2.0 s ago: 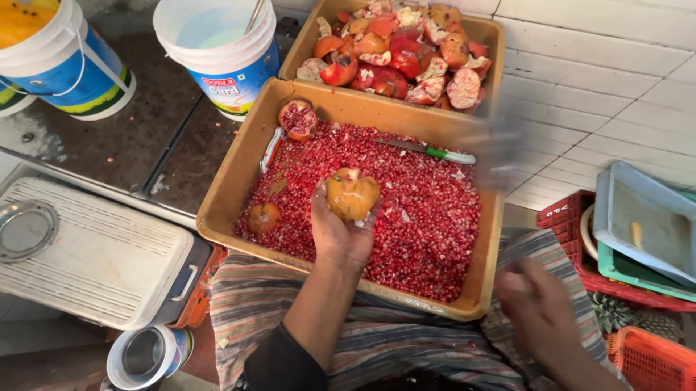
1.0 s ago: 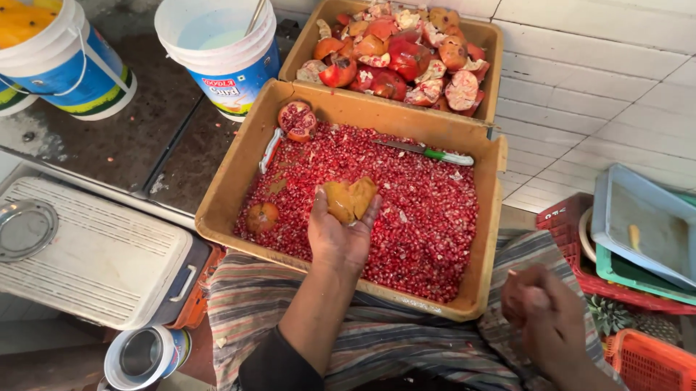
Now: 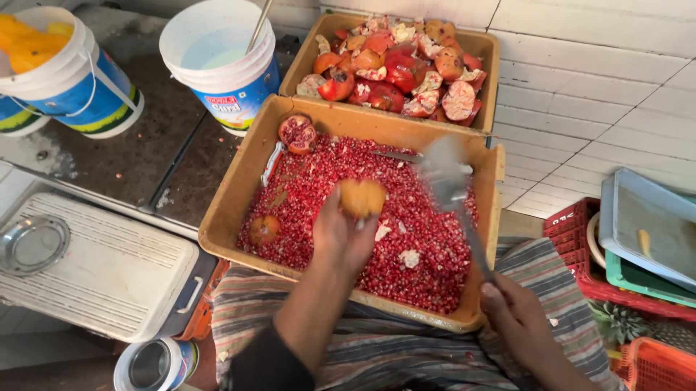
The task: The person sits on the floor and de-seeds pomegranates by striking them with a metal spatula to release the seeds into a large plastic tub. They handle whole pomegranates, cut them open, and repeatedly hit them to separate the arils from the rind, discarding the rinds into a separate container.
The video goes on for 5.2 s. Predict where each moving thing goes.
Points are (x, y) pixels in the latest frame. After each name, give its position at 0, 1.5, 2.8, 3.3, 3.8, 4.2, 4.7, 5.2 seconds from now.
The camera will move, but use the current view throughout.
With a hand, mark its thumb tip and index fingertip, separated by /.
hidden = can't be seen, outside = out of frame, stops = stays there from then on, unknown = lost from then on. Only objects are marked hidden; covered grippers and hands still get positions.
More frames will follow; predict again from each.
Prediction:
metal spatula: (459, 212) (496, 205) (654, 307) (430, 169) (377, 204) (431, 168) (452, 152) (478, 147)
orange pomegranate half: (263, 229) (263, 229) (352, 205) (406, 242) (413, 275) (414, 250) (420, 240) (419, 236)
left hand: (334, 189)/(350, 181) (355, 82)/(332, 43) (377, 221)/(347, 193) (408, 247)/(401, 223) (417, 297)/(424, 249) (420, 264)/(404, 235) (424, 253)/(408, 218) (423, 262)/(405, 208)
right hand: (483, 291)/(481, 303) (495, 278)/(488, 292) (610, 305)/(591, 314) (433, 282)/(447, 227) (423, 300)/(420, 263) (425, 269)/(436, 235) (428, 259)/(441, 218) (438, 246)/(444, 211)

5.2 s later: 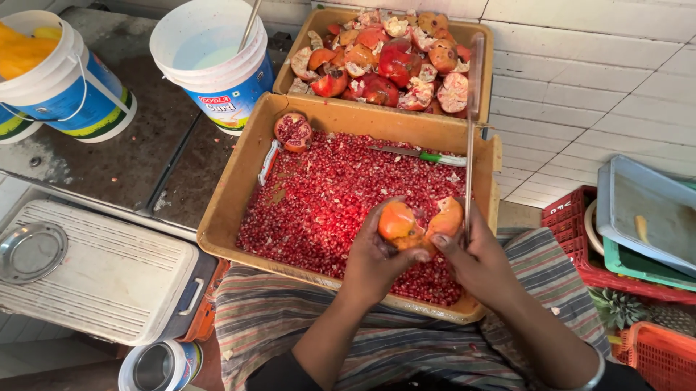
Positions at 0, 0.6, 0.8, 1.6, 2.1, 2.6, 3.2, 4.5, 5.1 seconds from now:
metal spatula: (472, 136) hidden hidden (424, 207) (450, 198) (479, 187) (429, 203) (426, 220) (411, 234)
orange pomegranate half: (416, 225) (332, 209) (348, 210) (359, 211) (366, 214) (357, 210) (361, 219) (341, 208) (343, 207)
left hand: (421, 252)/(402, 199) (290, 203)/(335, 183) (312, 197)/(342, 179) (330, 197)/(353, 180) (333, 196)/(358, 182) (327, 200)/(352, 186) (325, 200)/(353, 189) (324, 198)/(344, 195) (324, 203)/(348, 196)
right hand: (436, 235)/(440, 201) (498, 242)/(490, 254) (479, 280)/(472, 284) (486, 288)/(485, 295) (524, 309)/(512, 305) (509, 289)/(501, 290) (491, 286)/(492, 297) (492, 295)/(489, 301) (481, 297)/(492, 305)

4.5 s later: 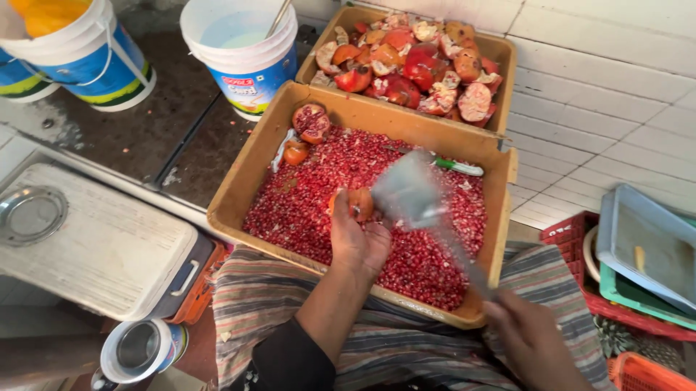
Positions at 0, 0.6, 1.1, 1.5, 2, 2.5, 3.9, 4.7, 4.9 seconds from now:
metal spatula: (437, 225) (420, 237) (476, 223) (522, 212) (489, 215) (475, 210) (483, 176) (473, 188) (475, 189)
orange pomegranate half: (353, 204) (355, 203) (354, 199) (383, 129) (394, 60) stops
small orange pomegranate piece: (296, 153) (296, 153) (296, 153) (296, 153) (301, 150) (315, 149) hidden hidden hidden
left hand: (339, 192)/(359, 191) (338, 197)/(362, 192) (336, 196)/(345, 186) (362, 114)/(377, 113) (302, 157)/(294, 149) (321, 162)/(310, 153) (298, 165)/(300, 155) (357, 141)/(360, 133) (358, 141)/(362, 139)
right hand: (495, 307)/(491, 312) (485, 307)/(494, 317) (558, 318)/(544, 323) (505, 296)/(490, 298) (493, 291)/(484, 305) (490, 290)/(481, 302) (475, 249)/(469, 262) (470, 255)/(466, 262) (469, 255)/(465, 264)

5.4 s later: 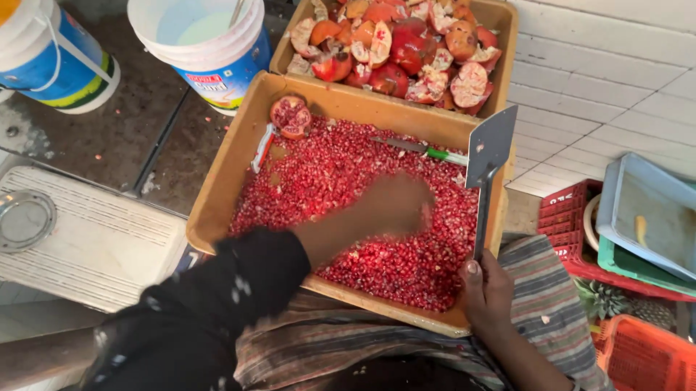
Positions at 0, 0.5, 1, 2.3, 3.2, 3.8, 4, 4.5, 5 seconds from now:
metal spatula: (485, 185) (470, 194) (469, 191) (429, 183) (381, 189) (411, 193) (459, 176) (427, 165) (657, 350)
red pomegranate half: (290, 115) (290, 115) (290, 115) (321, 172) (401, 257) (402, 260) (407, 249) (400, 242) (347, 211)
left hand: (418, 224)/(424, 211) (368, 246)/(370, 218) (298, 238)/(292, 199) (327, 192)/(312, 161) (400, 286)/(394, 233) (412, 289)/(401, 251) (416, 270)/(397, 239) (386, 237)/(384, 206) (293, 202)/(345, 176)
right hand: (471, 261)/(465, 270) (465, 267)/(462, 275) (467, 265)/(463, 271) (468, 261)/(462, 268) (406, 297)/(401, 242) (413, 292)/(418, 249) (422, 273)/(434, 234) (413, 260)/(429, 221) (555, 334)/(533, 328)

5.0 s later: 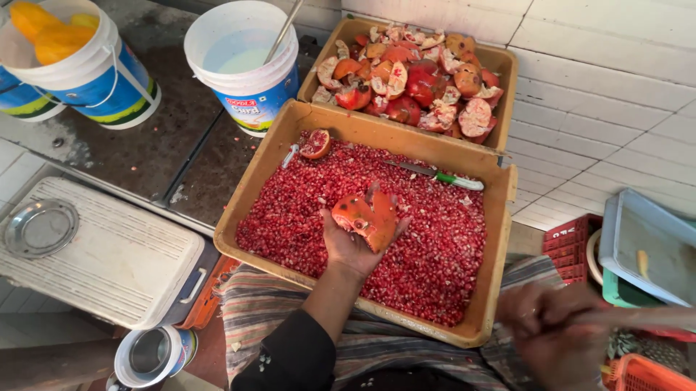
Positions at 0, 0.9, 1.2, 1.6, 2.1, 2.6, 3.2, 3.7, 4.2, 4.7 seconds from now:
metal spatula: (642, 318) (433, 214) (414, 227) (409, 234) (402, 243) hidden hidden (410, 246) (411, 243) (411, 240)
red pomegranate half: (365, 218) (363, 212) (353, 212) (358, 214) (347, 206) (362, 217) (366, 224) (352, 214) (369, 224) (357, 228)
left hand: (319, 207)/(365, 186) (335, 198)/(355, 189) (331, 197)/(352, 189) (323, 199)/(352, 190) (321, 199)/(352, 191) (335, 205)/(356, 195) (341, 206)/(357, 200) (346, 204)/(364, 197) (343, 205)/(366, 199) (338, 208)/(363, 200)
right hand: (557, 311)/(538, 310) (480, 291)/(480, 296) (468, 292)/(470, 300) (516, 302)/(502, 308) (466, 296)/(462, 290) (527, 314)/(513, 315) (521, 309)/(510, 315) (484, 305)/(483, 301) (526, 306)/(518, 314) (473, 305)/(481, 310)

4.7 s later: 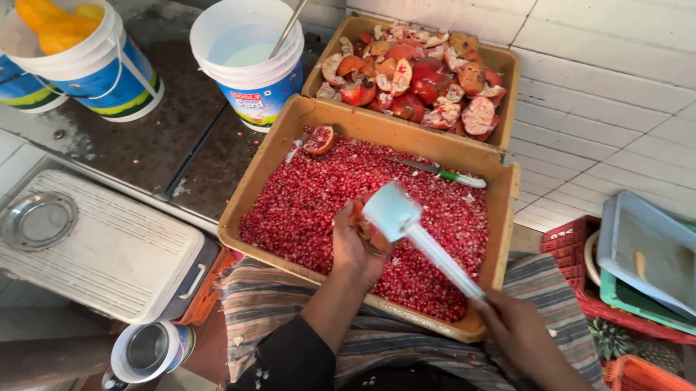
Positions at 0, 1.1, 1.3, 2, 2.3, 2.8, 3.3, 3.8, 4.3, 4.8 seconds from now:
metal spatula: (420, 237) (465, 230) (496, 200) (467, 203) (469, 203) (464, 205) (458, 205) (451, 207) (459, 205) (462, 202)
red pomegranate half: (367, 223) (364, 218) (408, 71) (420, 59) stops
left hand: (349, 202)/(374, 195) (341, 204)/(358, 199) (370, 66)/(378, 77) (348, 212)/(352, 208) (349, 208)/(353, 204) (383, 231)/(386, 231) (339, 220)/(346, 213) (323, 220)/(327, 222) (384, 241)/(396, 228) (378, 218)/(377, 211)
right hand: (480, 303)/(488, 309) (499, 303)/(496, 308) (499, 281)/(496, 299) (476, 279)/(473, 296) (477, 279)/(473, 295) (472, 281)/(469, 292) (470, 281)/(471, 294) stops

